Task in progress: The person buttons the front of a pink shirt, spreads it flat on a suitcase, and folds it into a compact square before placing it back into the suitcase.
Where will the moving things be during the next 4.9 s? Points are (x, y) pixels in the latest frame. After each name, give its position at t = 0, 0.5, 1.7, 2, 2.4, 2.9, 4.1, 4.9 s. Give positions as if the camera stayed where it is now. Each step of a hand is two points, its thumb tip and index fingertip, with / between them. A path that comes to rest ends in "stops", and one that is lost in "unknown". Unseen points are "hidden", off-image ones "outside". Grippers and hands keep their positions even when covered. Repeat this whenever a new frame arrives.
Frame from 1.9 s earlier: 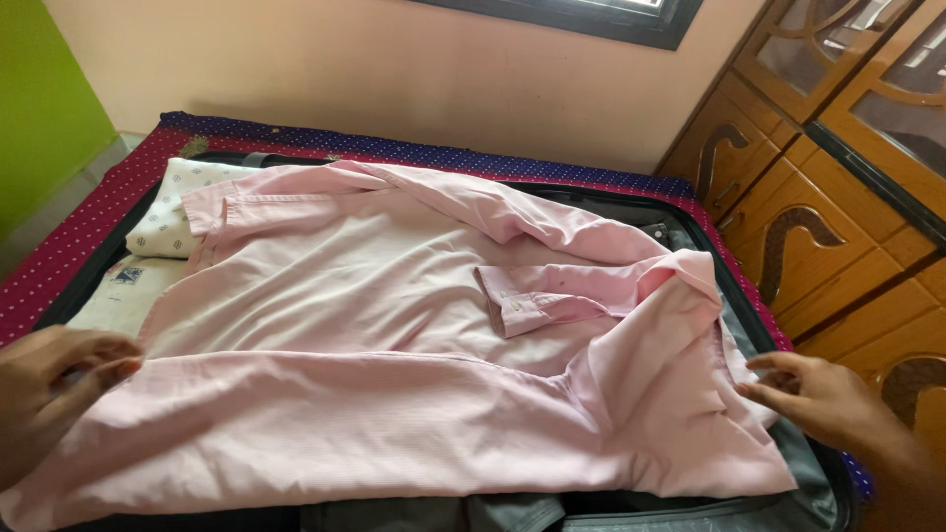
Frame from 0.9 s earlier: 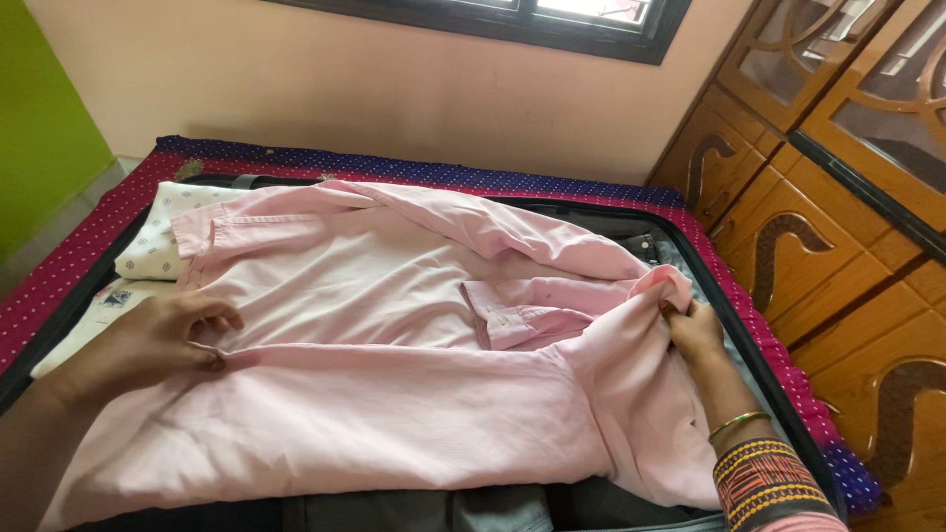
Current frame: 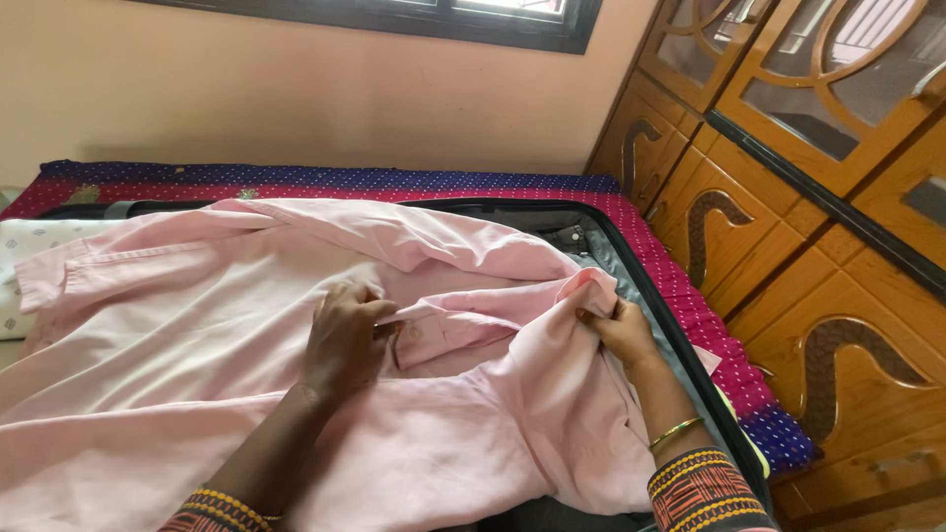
pink long-sleeved shirt: (347, 384) (343, 368) (355, 366) (348, 373) (352, 370) (355, 373) (374, 358) (345, 345)
left hand: (398, 322)/(401, 306) (228, 224)/(221, 209) (69, 417)/(34, 391) (49, 443)/(21, 399) (81, 520)/(66, 443) (143, 427)/(143, 376) (114, 238)/(107, 240) (127, 267)/(111, 263)
right hand: (577, 310)/(580, 299) (595, 299)/(613, 312) (540, 332)/(539, 325) (533, 371)/(534, 358) (539, 391)/(539, 375) (551, 328)/(559, 317) (563, 333)/(571, 307) (492, 249)/(498, 235)

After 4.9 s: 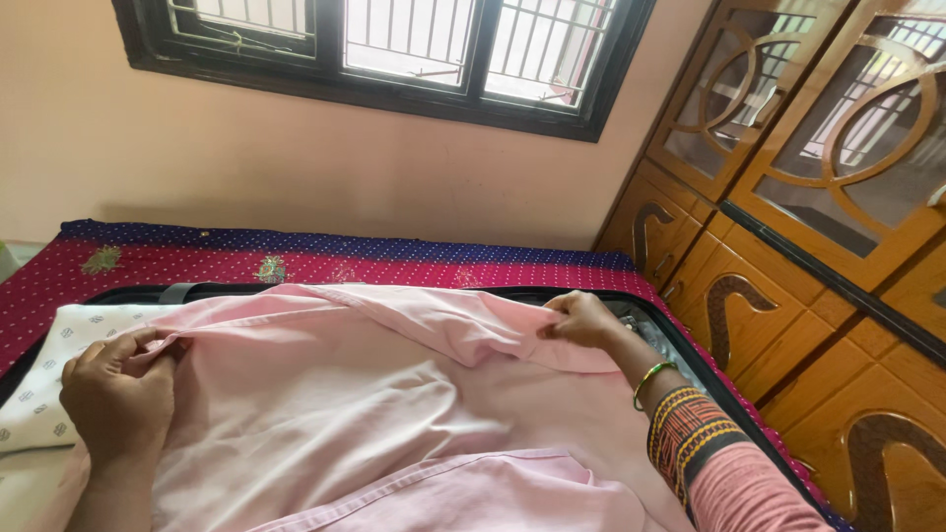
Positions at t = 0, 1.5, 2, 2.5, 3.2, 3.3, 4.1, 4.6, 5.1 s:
pink long-sleeved shirt: (392, 436) (395, 414) (387, 439) (372, 496) (382, 512) (380, 513) (383, 488) stops
left hand: (175, 346)/(160, 342) (200, 342)/(172, 348) (151, 335)/(132, 327) (51, 440)/(81, 406) (86, 442)/(107, 430) (110, 423)/(128, 408) (133, 419)/(134, 415) (130, 419)/(134, 414) (115, 409)/(99, 411)
right hand: (540, 335)/(542, 319) (538, 196)/(549, 194) (598, 211)/(588, 213) (670, 284)/(655, 286) (646, 416)/(645, 414) (641, 402)/(642, 384) (636, 353)/(645, 350) (648, 335)/(661, 333) (645, 396)/(673, 366)

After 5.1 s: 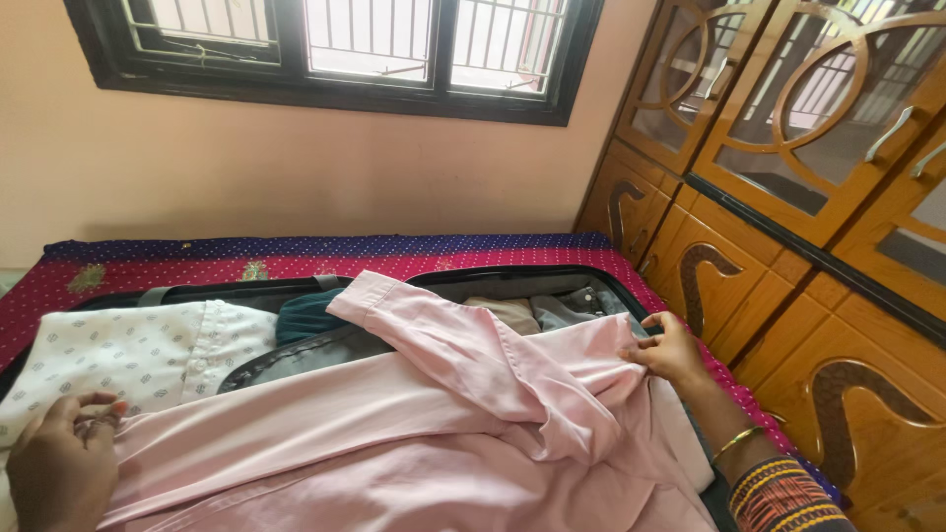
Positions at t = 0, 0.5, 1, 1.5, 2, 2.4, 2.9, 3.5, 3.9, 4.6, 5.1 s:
pink long-sleeved shirt: (377, 455) (383, 457) (378, 458) (374, 455) (375, 455) (368, 459) (376, 466) (385, 466) stops
left hand: (119, 409)/(103, 413) (146, 392)/(131, 394) (158, 406)/(134, 383) (200, 511)/(205, 471) (253, 484)/(249, 457) (211, 496)/(221, 466) (323, 431)/(324, 420) (396, 456)/(387, 396) (373, 448)/(376, 399) (392, 440)/(384, 433) (306, 509)/(323, 494)
right hand: (618, 354)/(643, 324) (551, 373)/(560, 358) (543, 421)/(538, 380) (541, 420)/(536, 383) (539, 420)/(533, 384) (539, 419)/(532, 384) (522, 393)/(537, 373) (541, 385)/(533, 373) (523, 492)/(494, 491) (529, 403)/(516, 393) (534, 425)/(528, 407)

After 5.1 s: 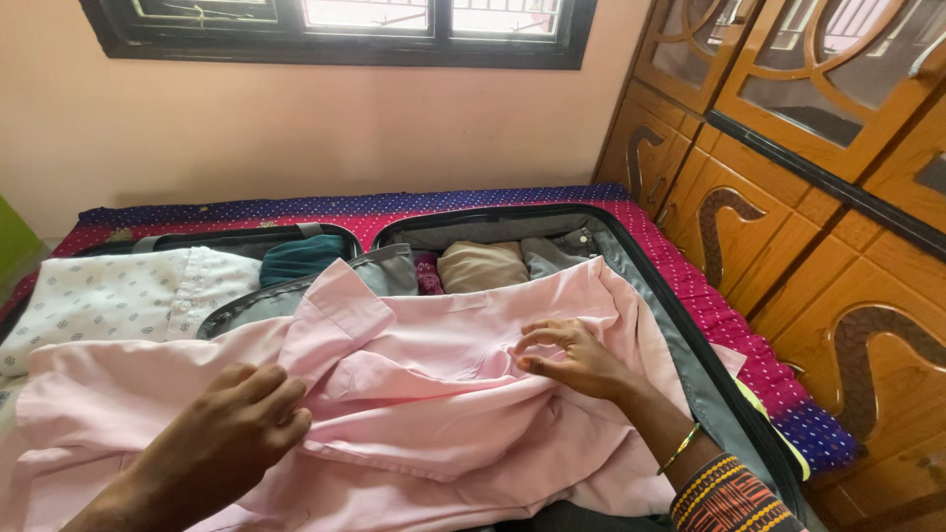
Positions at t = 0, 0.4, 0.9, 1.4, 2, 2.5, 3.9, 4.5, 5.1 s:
pink long-sleeved shirt: (370, 406) (382, 410) (383, 411) (389, 414) (389, 415) (382, 418) (360, 414) stops
left hand: (280, 439)/(296, 426) (358, 359)/(324, 290) (224, 336)/(183, 287) (239, 413)/(160, 366) (102, 403)/(45, 371) (101, 427)/(109, 392) (118, 392)/(111, 373) (122, 386)/(109, 368) (121, 388)/(103, 371)
right hand: (521, 372)/(517, 355) (537, 405)/(532, 387) (547, 376)/(547, 371) (545, 368)/(543, 367) (541, 371)/(540, 359) (596, 321)/(575, 300) (590, 274)/(580, 280) (655, 278)/(647, 268) (624, 298)/(628, 284)

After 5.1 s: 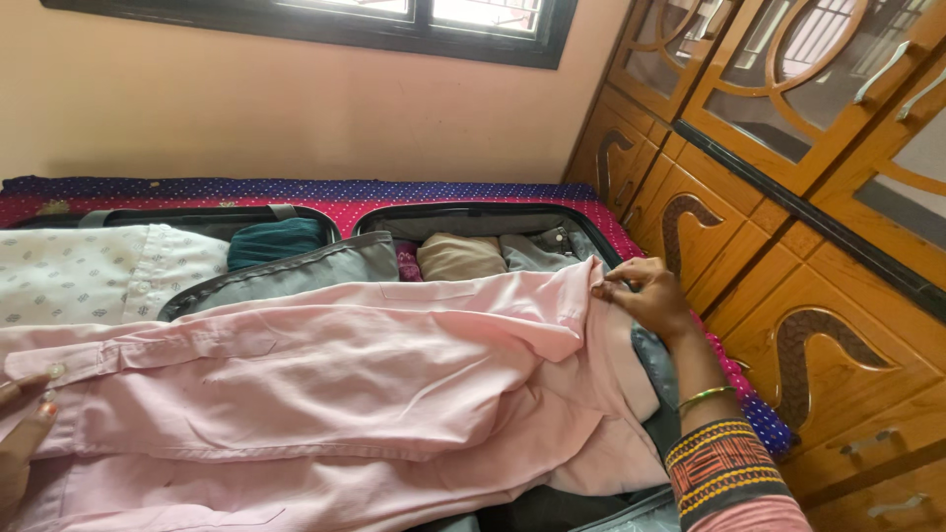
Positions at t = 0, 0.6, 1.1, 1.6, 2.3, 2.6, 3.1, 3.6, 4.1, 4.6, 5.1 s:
pink long-sleeved shirt: (337, 406) (343, 407) (338, 402) (344, 413) (341, 405) (340, 407) (356, 408) (347, 415) (355, 419) (368, 417) (371, 410)
left hand: (72, 375)/(51, 356) (76, 372)/(46, 355) (74, 372)/(43, 358) (73, 376)/(35, 362) (66, 392)/(17, 383) (64, 394)/(9, 385) (69, 394)/(4, 375) (31, 394)/outside (35, 409)/outside outside (48, 431)/(10, 395)
right hand: (599, 294)/(604, 281) (604, 278)/(622, 265) (612, 275)/(638, 239) (585, 300)/(592, 295) (579, 313)/(586, 302) (614, 425)/(600, 392) (608, 388)/(604, 371) (490, 332)/(494, 317) (265, 423)/(266, 344) (267, 423)/(271, 346) (273, 411)/(276, 345)

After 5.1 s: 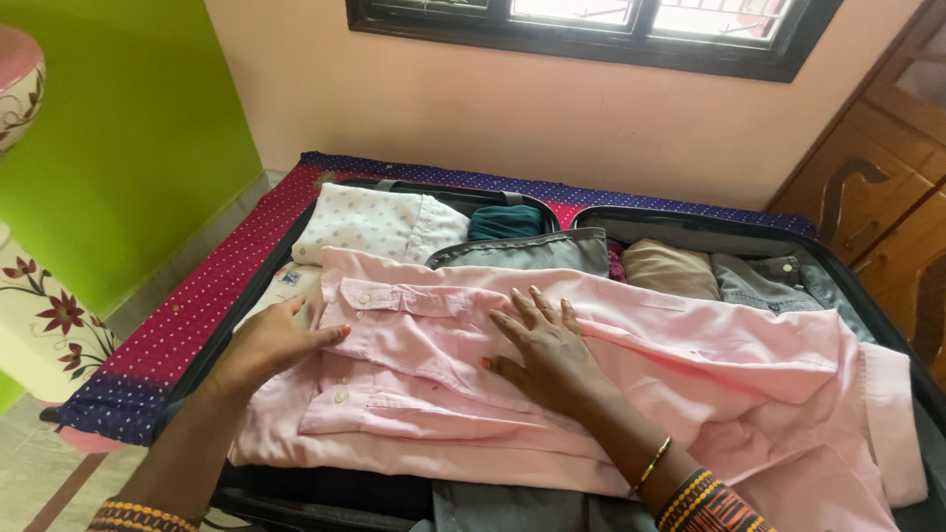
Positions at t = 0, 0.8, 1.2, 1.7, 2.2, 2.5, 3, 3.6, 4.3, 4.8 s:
pink long-sleeved shirt: (562, 387) (625, 396) (649, 395) (654, 404) (653, 409) (650, 411) (656, 405) stops
left hand: (345, 333)/(320, 303) (518, 376)/(487, 282) (456, 327)/(465, 285) (387, 351)/(390, 340) (461, 269)/(483, 280) (437, 298)/(454, 277) (470, 345)/(468, 326) (465, 332)/(462, 324) (447, 331)/(447, 329) (457, 501)/(447, 401)
right hand: (488, 363)/(495, 310) (506, 327)/(485, 313) (517, 324)/(498, 305) (526, 331)/(536, 289) (522, 341)/(510, 315) (547, 331)/(548, 295) (464, 398)/(478, 384) (558, 445)/(563, 414) (493, 372)/(505, 375) (493, 403)/(503, 405)

